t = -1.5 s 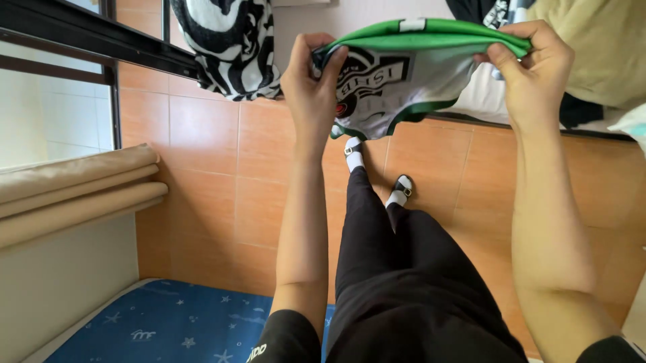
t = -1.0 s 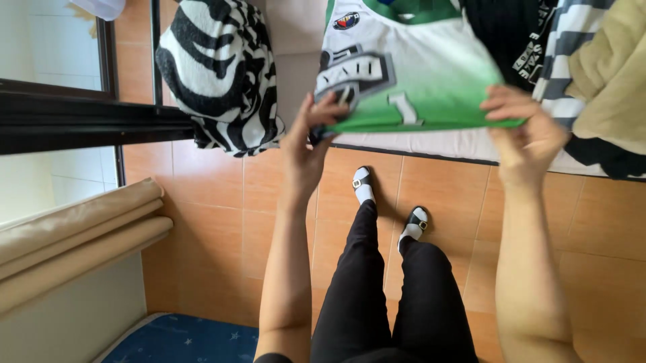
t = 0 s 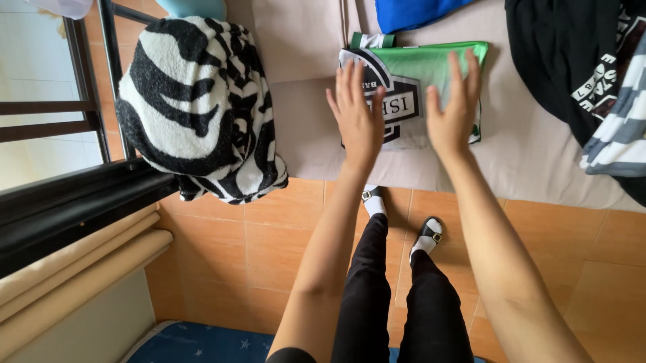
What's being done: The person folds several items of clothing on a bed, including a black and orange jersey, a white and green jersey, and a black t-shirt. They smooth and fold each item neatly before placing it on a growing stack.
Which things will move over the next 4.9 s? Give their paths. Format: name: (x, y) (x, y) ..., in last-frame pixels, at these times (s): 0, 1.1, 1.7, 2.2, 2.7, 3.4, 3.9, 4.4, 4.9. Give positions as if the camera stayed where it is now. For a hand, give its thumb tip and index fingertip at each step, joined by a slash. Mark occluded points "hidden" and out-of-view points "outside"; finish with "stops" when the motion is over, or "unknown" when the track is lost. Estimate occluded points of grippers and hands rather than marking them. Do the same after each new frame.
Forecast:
white and green basketball jersey: (412, 96) (410, 100) (401, 72) outside outside stops
black sweatshirt with orange and blue graphic: (567, 66) (567, 66) (567, 66) (567, 66) (567, 66) (567, 66) (567, 66) (567, 66) (538, 28)
left hand: (381, 88)/(357, 63) (354, 44)/(337, 40) (349, 16)/(350, 40) outside outside outside outside outside (536, 30)/outside
right hand: (431, 88)/(453, 54) (447, 60)/(474, 37) (440, 41)/(442, 40) outside outside outside outside outside (616, 3)/outside

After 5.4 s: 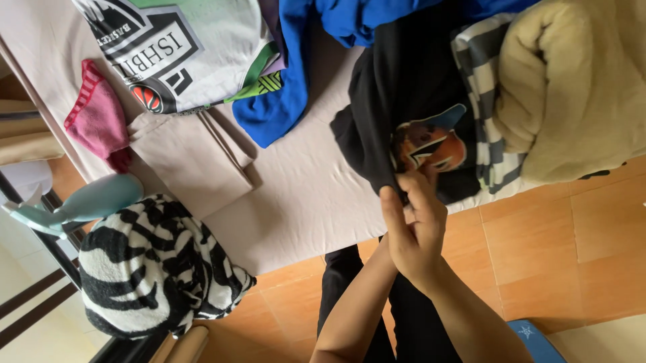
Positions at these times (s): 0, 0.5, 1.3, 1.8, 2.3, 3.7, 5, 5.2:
black sweatshirt with orange and blue graphic: (414, 116) (380, 176) (329, 350) outside outside outside outside outside
left hand: (426, 191)/(424, 183) (330, 255)/(331, 240) outside outside outside outside outside outside
right hand: (393, 185)/(396, 175) (414, 213)/(415, 203) outside outside outside outside outside outside

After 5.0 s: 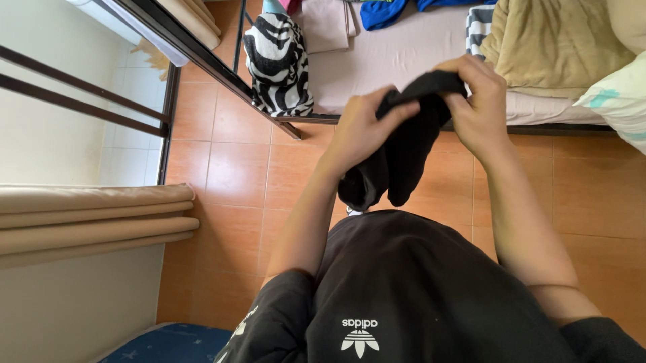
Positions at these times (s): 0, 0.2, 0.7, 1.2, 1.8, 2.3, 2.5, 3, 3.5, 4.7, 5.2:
black sweatshirt with orange and blue graphic: (404, 136) (389, 119) (372, 120) (411, 139) (405, 142) (414, 121) (400, 117) (422, 145) (426, 109) (440, 25) outside
left hand: (413, 107)/(402, 104) (386, 65)/(381, 73) (329, 49)/(317, 40) (391, 108)/(399, 90) (424, 142)/(414, 78) (409, 66)/(411, 80) (390, 56)/(399, 62) (413, 156)/(399, 120) (426, 125)/(411, 98) (409, 45)/(409, 43) outside
right hand: (442, 91)/(436, 80) (410, 111)/(437, 81) (423, 121)/(416, 114) (405, 117)/(410, 94) (420, 128)/(434, 121) (448, 114)/(451, 121) (412, 149)/(421, 134) (453, 129)/(441, 126) (418, 150)/(424, 126) (448, 52)/(459, 39) unknown

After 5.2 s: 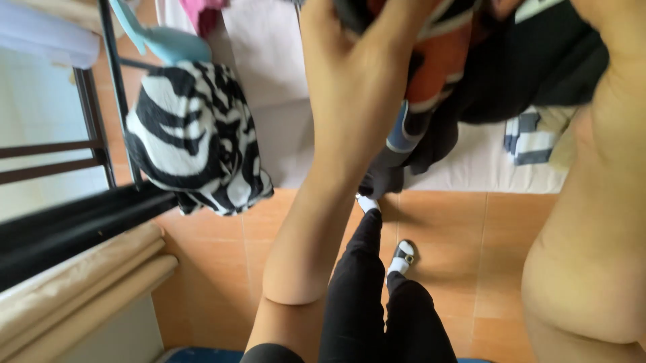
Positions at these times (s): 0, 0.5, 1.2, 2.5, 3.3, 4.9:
black sweatshirt with orange and blue graphic: (474, 66) outside (389, 76) (384, 101) (397, 108) (360, 110)
left hand: outside/(414, 16) outside (333, 128)/(311, 118) (383, 135)/(372, 118) (382, 133)/(375, 126) (294, 114)/(285, 109)

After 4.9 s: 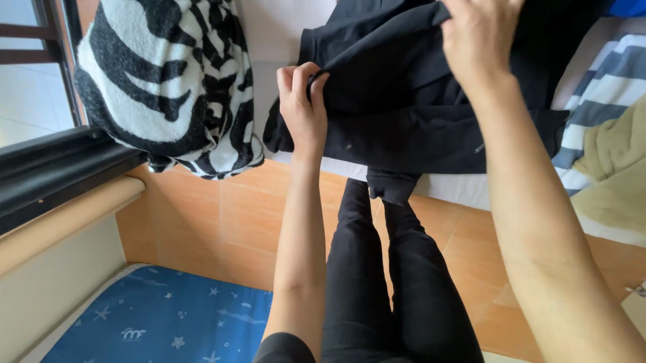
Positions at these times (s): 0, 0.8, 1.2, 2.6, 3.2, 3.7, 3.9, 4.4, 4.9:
black sweatshirt with orange and blue graphic: (414, 91) (419, 100) (428, 105) (430, 96) (424, 104) (422, 99) (417, 101) (403, 105) (398, 101)
left hand: (325, 75)/(314, 67) (308, 150)/(316, 141) (383, 118)/(357, 94) (388, 120)/(370, 95) (305, 140)/(302, 146) (273, 142)/(268, 145) (267, 152)/(259, 151) (243, 131)/(246, 117) (257, 120)/(249, 125)

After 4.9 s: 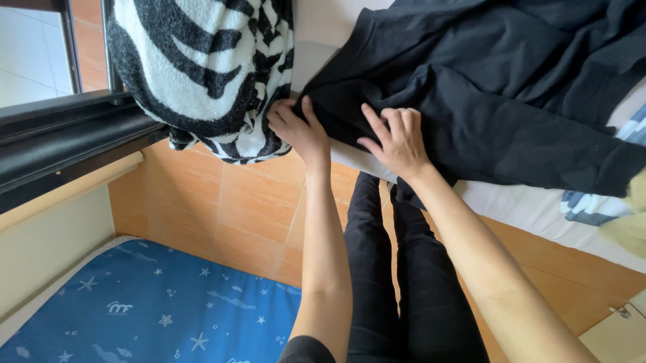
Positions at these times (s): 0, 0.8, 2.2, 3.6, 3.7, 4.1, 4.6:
black sweatshirt with orange and blue graphic: (469, 91) (482, 87) (473, 91) (513, 62) (513, 55) (499, 53) (491, 74)
left hand: (305, 97)/(295, 102) (359, 90)/(345, 81) (357, 118)/(341, 117) outside outside outside (431, 21)/outside
right hand: (361, 137)/(368, 112) (423, 71)/(432, 47) (508, 159)/(506, 160) outside outside (593, 3)/outside (554, 103)/(571, 87)

